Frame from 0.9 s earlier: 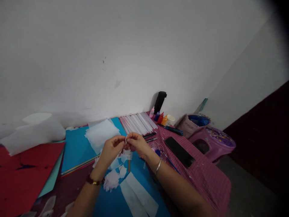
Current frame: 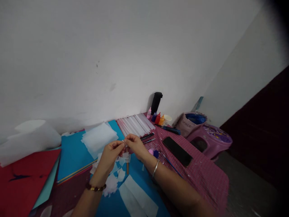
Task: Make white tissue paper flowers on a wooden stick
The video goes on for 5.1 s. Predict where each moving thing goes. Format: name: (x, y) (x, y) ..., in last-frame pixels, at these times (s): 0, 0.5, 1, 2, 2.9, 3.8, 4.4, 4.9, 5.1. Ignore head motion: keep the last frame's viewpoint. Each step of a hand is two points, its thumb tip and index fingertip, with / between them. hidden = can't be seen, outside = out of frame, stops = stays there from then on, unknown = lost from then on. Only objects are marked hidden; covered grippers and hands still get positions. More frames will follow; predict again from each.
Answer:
small folded white tissue paper piece: (125, 143) (124, 144) (125, 145) (126, 147) (126, 145) (127, 147) (125, 148) (126, 146) (127, 149)
left hand: (125, 144)/(124, 149) (123, 147)/(122, 149) (123, 148)/(124, 149) (125, 147)/(125, 152) (126, 148)/(126, 153) (127, 147)/(126, 151) (124, 149)/(124, 152) stops
right hand: (124, 141)/(125, 142) (123, 142)/(125, 143) (124, 145)/(126, 145) (127, 148)/(127, 147) (128, 149)/(128, 148) (128, 149)/(128, 147) (127, 151)/(127, 148) (128, 151)/(128, 149) (129, 150)/(128, 149)

